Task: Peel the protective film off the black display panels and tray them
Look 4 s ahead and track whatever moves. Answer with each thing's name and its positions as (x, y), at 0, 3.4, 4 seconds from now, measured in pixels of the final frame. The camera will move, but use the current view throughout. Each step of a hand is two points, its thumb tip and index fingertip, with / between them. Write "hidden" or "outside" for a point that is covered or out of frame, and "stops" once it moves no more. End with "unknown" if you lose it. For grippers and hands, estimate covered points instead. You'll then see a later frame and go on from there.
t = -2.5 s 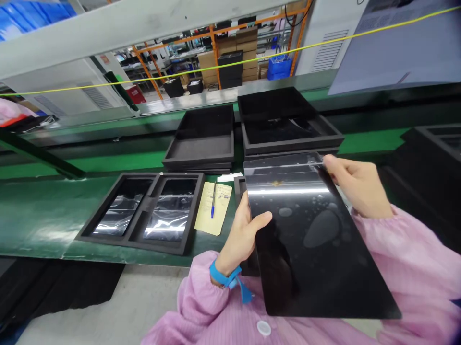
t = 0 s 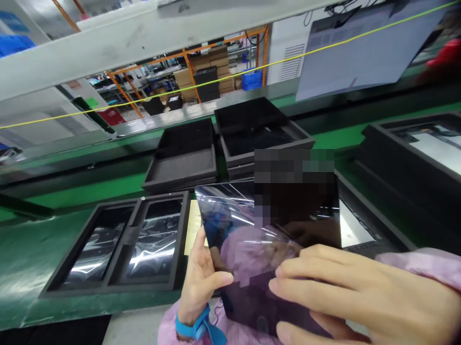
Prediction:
black display panel: (270, 249) (129, 199) (145, 242)
black display panel: (353, 228) (353, 228) (303, 228)
left hand: (233, 268)/(206, 218) (129, 218)/(125, 192) (166, 232)/(170, 213)
right hand: (297, 319)/(274, 309) (296, 192)/(294, 192) (285, 187)/(287, 180)

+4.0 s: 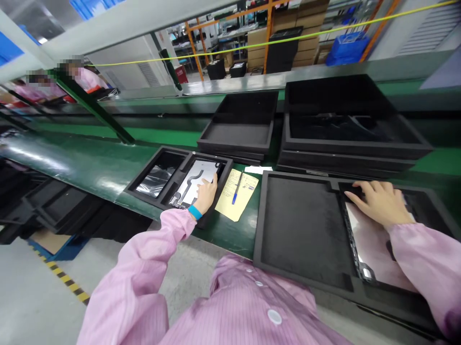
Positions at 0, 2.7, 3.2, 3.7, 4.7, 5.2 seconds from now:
black display panel: (380, 240) (413, 253) hidden (359, 242) (428, 241) hidden
left hand: (207, 185)/(213, 173) (329, 293)/(320, 190) (307, 283)/(301, 206) (271, 251)/(263, 200) (258, 177)/(262, 164) (289, 180)/(281, 153)

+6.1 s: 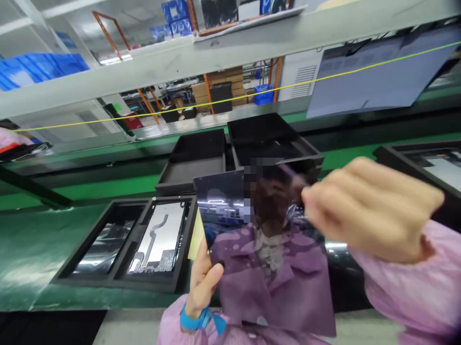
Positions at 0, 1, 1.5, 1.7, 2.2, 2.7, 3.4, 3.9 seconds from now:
black display panel: (160, 238) (160, 238) (160, 238) (160, 238) (160, 238) (122, 239) (135, 194) (141, 171)
black display panel: (265, 249) (107, 208) (106, 235) (107, 235) (101, 236) (85, 222) (101, 190) (109, 174)
black two-slot foam tray: (131, 241) (131, 241) (131, 241) (131, 241) (128, 239) (106, 231) (117, 194) (123, 173)
blue pen: (206, 225) (206, 225) (206, 225) (206, 225) (206, 225) (211, 226) (222, 226) (220, 223)
left hand: (216, 258)/(206, 227) (102, 225)/(69, 211) (132, 230)/(127, 223) (134, 229)/(129, 221) (170, 285)/(169, 283) (112, 284)/(110, 286) unknown

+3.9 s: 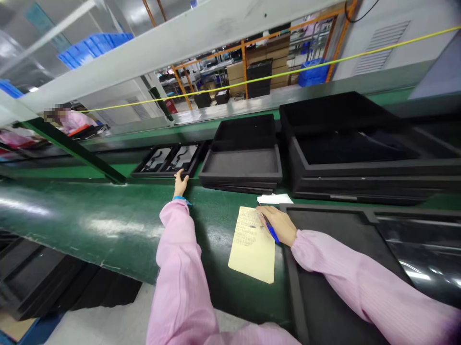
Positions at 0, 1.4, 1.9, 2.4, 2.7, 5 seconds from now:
black display panel: (184, 158) (151, 172) stops
black display panel: (158, 159) (132, 169) stops
black display panel: (425, 259) (425, 259) (425, 259) (425, 259) (425, 259) outside
black two-slot foam tray: (170, 159) (141, 171) stops
blue pen: (270, 228) (273, 234) (268, 240) (275, 239) (264, 223) (264, 223)
yellow note paper: (254, 243) (254, 243) (249, 240) (253, 233) (264, 231) (264, 231)
left hand: (192, 172)/(188, 168) (224, 186)/(216, 185) (247, 220)/(244, 211) (246, 215)/(241, 209) (246, 206)/(243, 202) unknown
right hand: (260, 216)/(256, 212) (253, 239)/(258, 243) (252, 246)/(256, 249) (263, 222)/(258, 220) (360, 245)/(355, 244) unknown

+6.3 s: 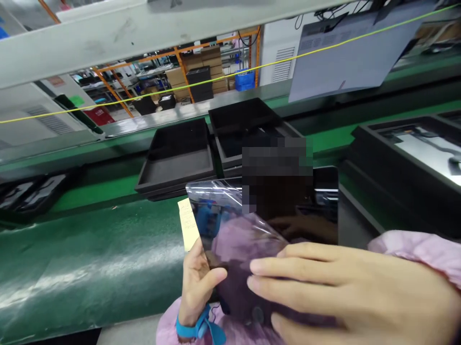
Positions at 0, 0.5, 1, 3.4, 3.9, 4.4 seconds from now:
black display panel: (267, 244) (265, 230) (276, 225) hidden hidden hidden
black display panel: (429, 153) (429, 153) (429, 153) (429, 153) outside outside
black two-slot foam tray: (353, 220) hidden hidden hidden (152, 240) (152, 240)
black two-slot foam tray: (432, 156) (432, 156) (432, 156) (432, 156) outside outside
clear protective film: (238, 235) (224, 186) (233, 170) hidden hidden hidden
left hand: (226, 264)/(212, 226) (210, 207)/(208, 196) (213, 205)/(210, 194) unknown
right hand: (302, 344)/(276, 316) (264, 163)/(288, 176) (274, 154)/(286, 170) (270, 230)/(261, 211) unknown

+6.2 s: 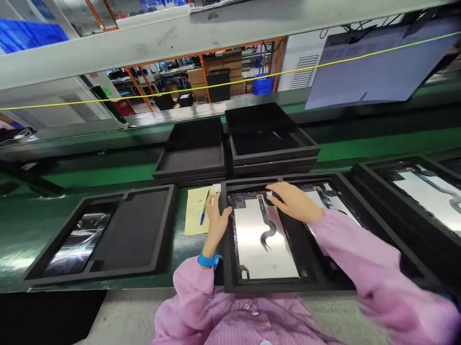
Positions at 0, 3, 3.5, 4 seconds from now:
black display panel: (262, 237) hidden (281, 224) (284, 218)
black two-slot foam tray: (299, 233) (360, 218) hidden hidden
clear protective film: hidden (244, 217) (245, 161) (251, 163)
right hand: (275, 197)/(273, 191) (280, 277)/(260, 258) (295, 160)/(306, 185) (301, 156)/(306, 181)

